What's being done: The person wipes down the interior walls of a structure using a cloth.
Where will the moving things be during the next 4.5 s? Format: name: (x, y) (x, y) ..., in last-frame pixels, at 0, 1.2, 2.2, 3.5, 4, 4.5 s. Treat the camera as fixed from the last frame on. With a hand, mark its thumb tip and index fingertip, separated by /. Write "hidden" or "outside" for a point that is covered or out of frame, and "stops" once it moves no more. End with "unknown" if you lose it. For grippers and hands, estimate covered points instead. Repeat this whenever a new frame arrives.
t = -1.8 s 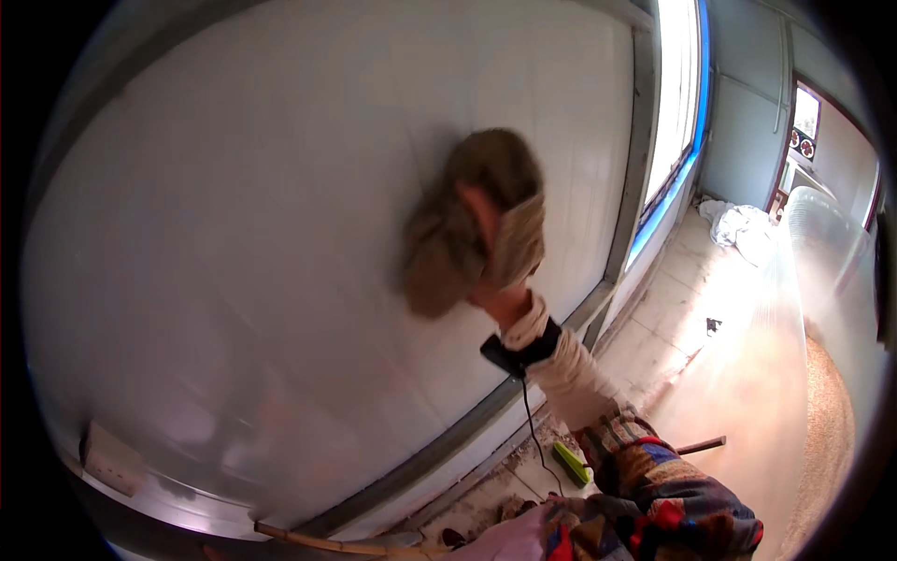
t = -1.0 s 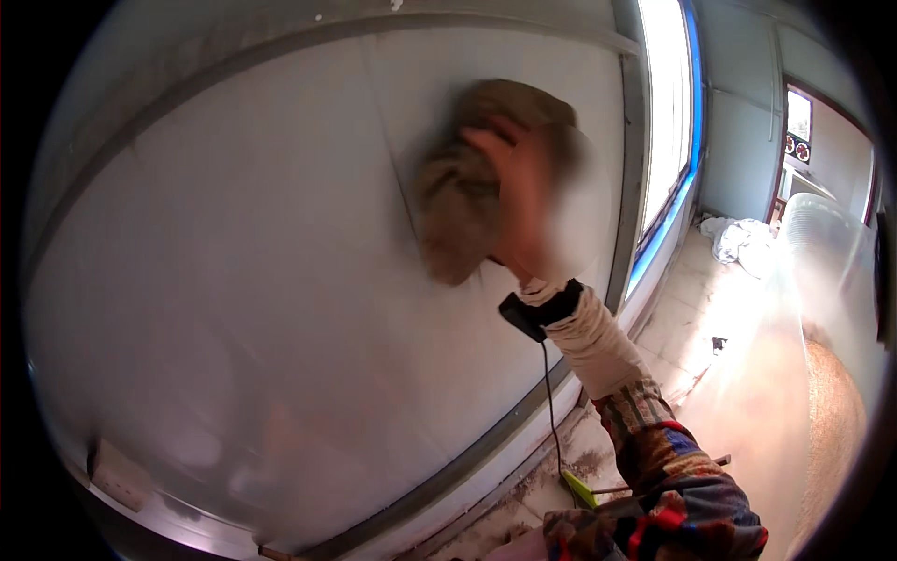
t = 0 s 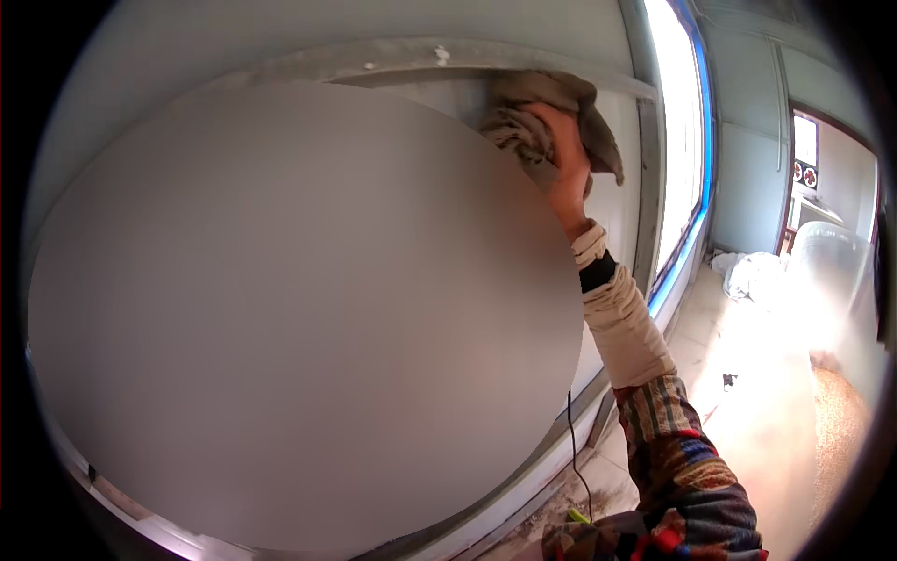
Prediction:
large brown cloth: (547, 123) (369, 184) (616, 136) (617, 161) (631, 187) (623, 297)
right hand: (492, 157)/(518, 110) (299, 199)/(263, 133) (602, 158)/(614, 126) (611, 132)/(628, 113) (643, 153)/(641, 142) (629, 273)/(639, 265)

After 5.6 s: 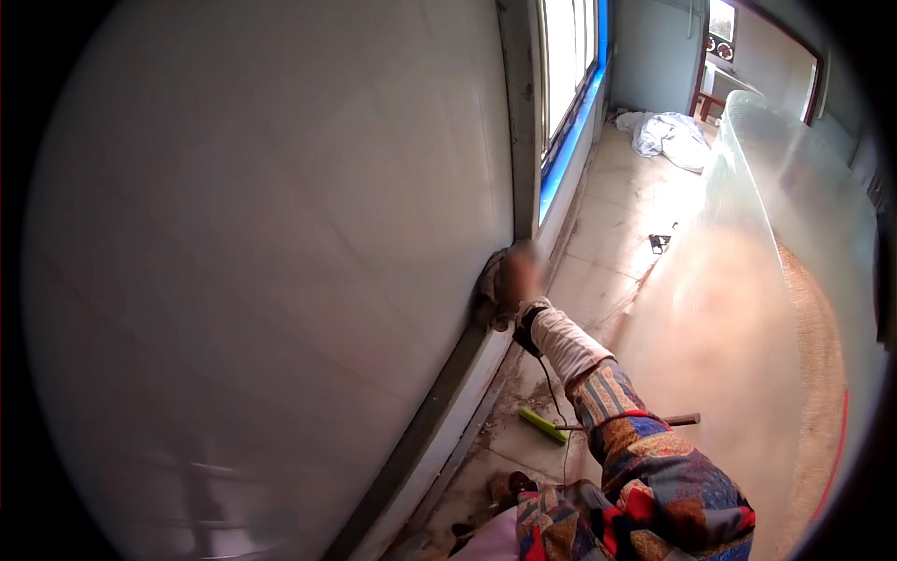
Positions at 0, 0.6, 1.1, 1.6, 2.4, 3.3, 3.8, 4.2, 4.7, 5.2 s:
large brown cloth: (495, 288) (435, 439) (463, 404) (453, 394) (430, 418) (377, 514) (476, 362) (512, 278) (501, 307) (419, 468)
right hand: (499, 275)/(508, 259) (437, 442)/(421, 429) (471, 391)/(464, 384) (452, 393)/(447, 379) (454, 398)/(434, 382) (376, 508)/(365, 495) (486, 327)/(479, 313) (519, 246)/(525, 234) (507, 297)/(498, 284) (422, 463)/(406, 455)

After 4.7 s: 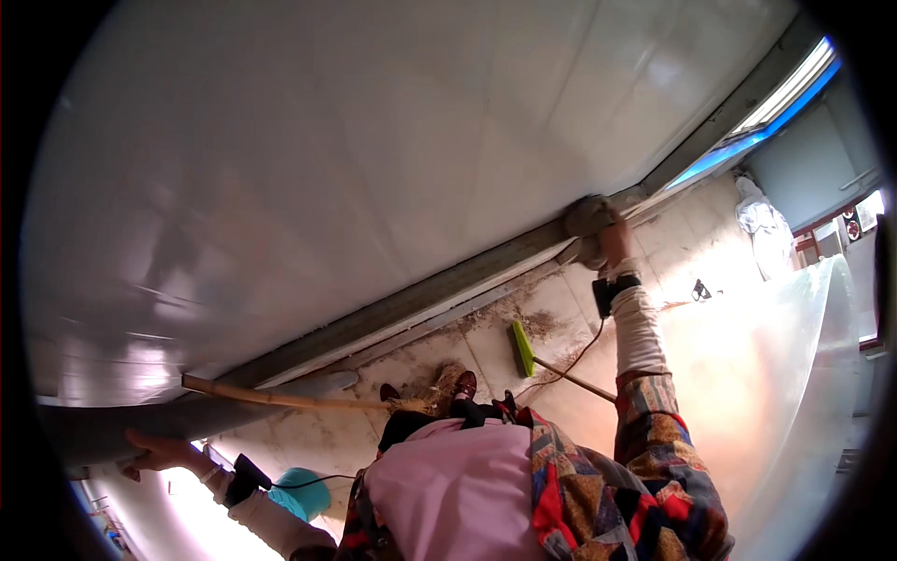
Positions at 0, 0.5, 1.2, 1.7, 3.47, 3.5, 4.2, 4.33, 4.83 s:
large brown cloth: (587, 224) (434, 311) (629, 205) (617, 213) (524, 271) (537, 267) (418, 307) (400, 319) (305, 350)
left hand: (128, 425)/(126, 449) (127, 418)/(130, 440) (136, 421)/(128, 448) (135, 419)/(129, 452) (143, 416)/(138, 444) stops
right hand: (599, 221)/(599, 205) (441, 307)/(431, 290) (668, 206)/(652, 185) (620, 210)/(623, 197) (534, 271)/(534, 257) (549, 266)/(551, 252) (436, 285)/(436, 266) (403, 301)/(406, 285) (314, 310)/(297, 301)

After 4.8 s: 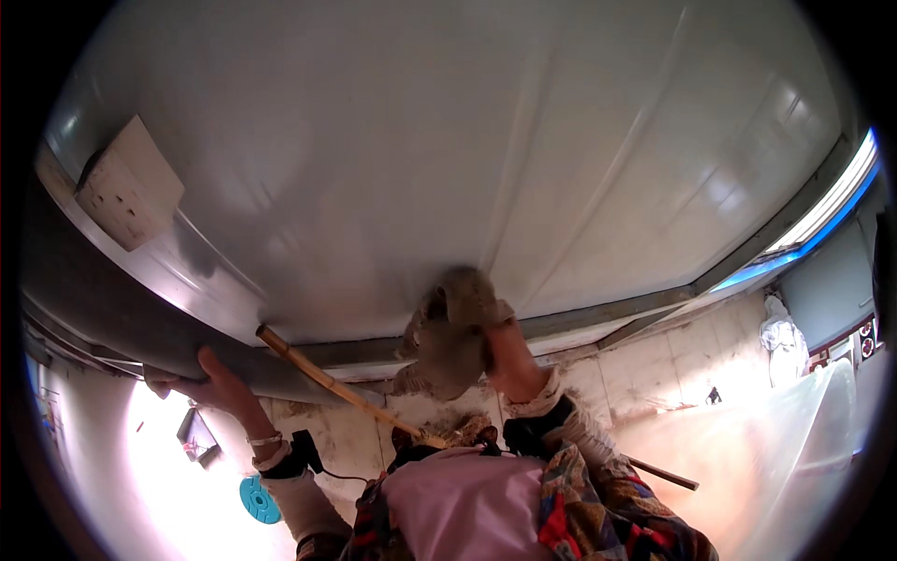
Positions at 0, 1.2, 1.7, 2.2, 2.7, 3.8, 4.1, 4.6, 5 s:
large brown cloth: (451, 334) (524, 193) (392, 338) (324, 314) (470, 342) (668, 300) (648, 312) (484, 364) (565, 333)
left hand: (200, 342)/(160, 367) (209, 347)/(173, 364) (211, 348)/(170, 367) (209, 344)/(171, 363) (189, 346)/(155, 367) (177, 347)/(143, 369) (182, 342)/(150, 363) stops
right hand: (481, 301)/(457, 291) (479, 241)/(485, 170) (399, 352)/(385, 318) (333, 339)/(319, 295) (480, 352)/(475, 336) (675, 299)/(677, 293) (655, 303)/(655, 296) (484, 389)/(474, 368) (591, 331)/(588, 316)

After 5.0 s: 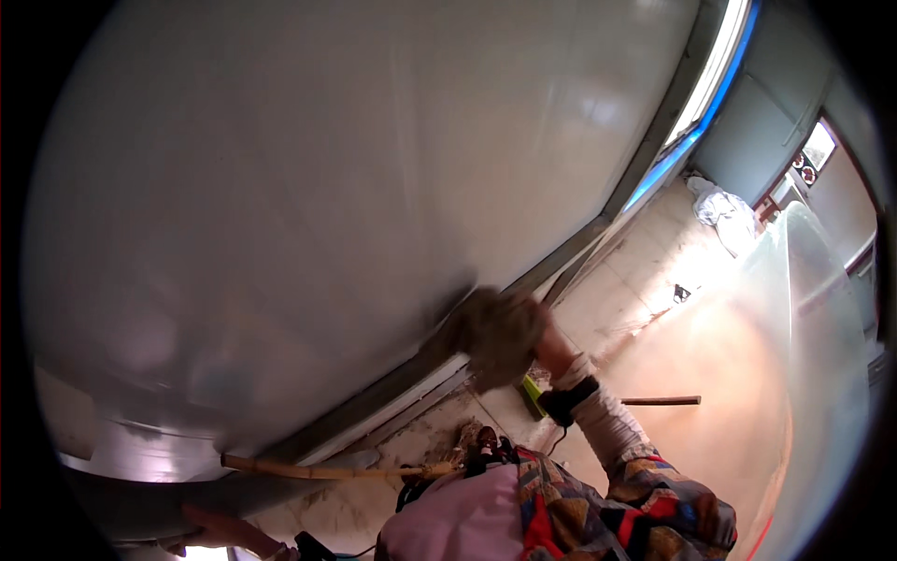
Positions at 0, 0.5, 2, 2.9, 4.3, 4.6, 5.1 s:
large brown cloth: (493, 334) (484, 350) hidden (631, 117) (416, 412) (506, 329) (537, 290)
right hand: (518, 320)/(509, 306) (482, 356)/(475, 339) unknown

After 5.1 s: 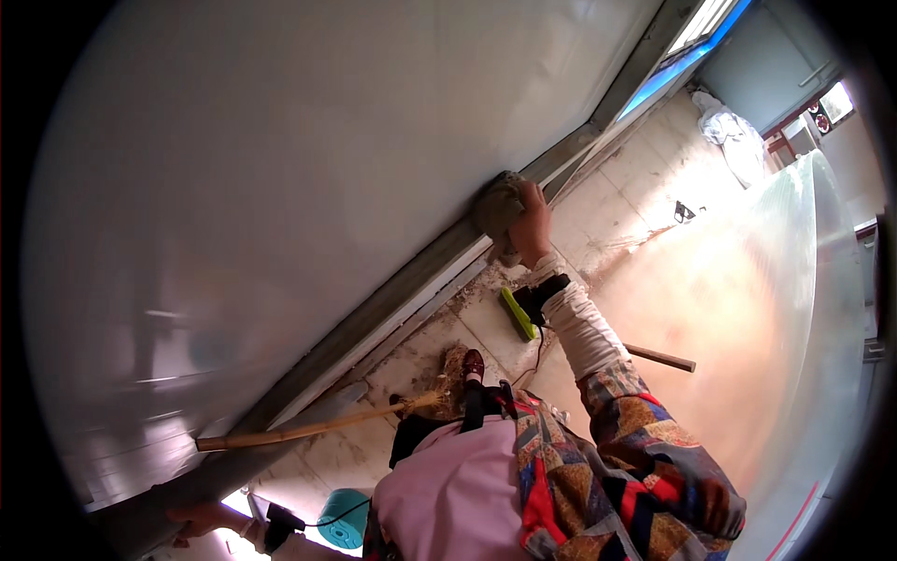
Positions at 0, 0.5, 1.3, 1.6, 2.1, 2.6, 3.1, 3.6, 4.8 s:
large brown cloth: (498, 213) (494, 211) (491, 212) (487, 219) (509, 194) (499, 220) (542, 170) (579, 47) hidden
small grey wadded rag: (179, 540) (228, 479) (365, 329) (388, 309) (374, 313) (381, 295) (390, 301) (391, 294) (381, 306)
left hand: (166, 502)/(177, 524) (163, 503)/(168, 516) (368, 344)/(354, 334) (388, 317)/(374, 323) (385, 326)/(364, 310) (386, 308)/(371, 290) (400, 311)/(381, 290) (404, 308)/(387, 289) (395, 320)/(374, 301)
right hand: (516, 200)/(518, 185) (507, 202)/(508, 185) (501, 204)/(505, 191) (505, 213)/(501, 195) (519, 184)/(528, 177) (510, 193)/(508, 179) (554, 151)/(560, 144) (568, 68)/(600, 18) unknown

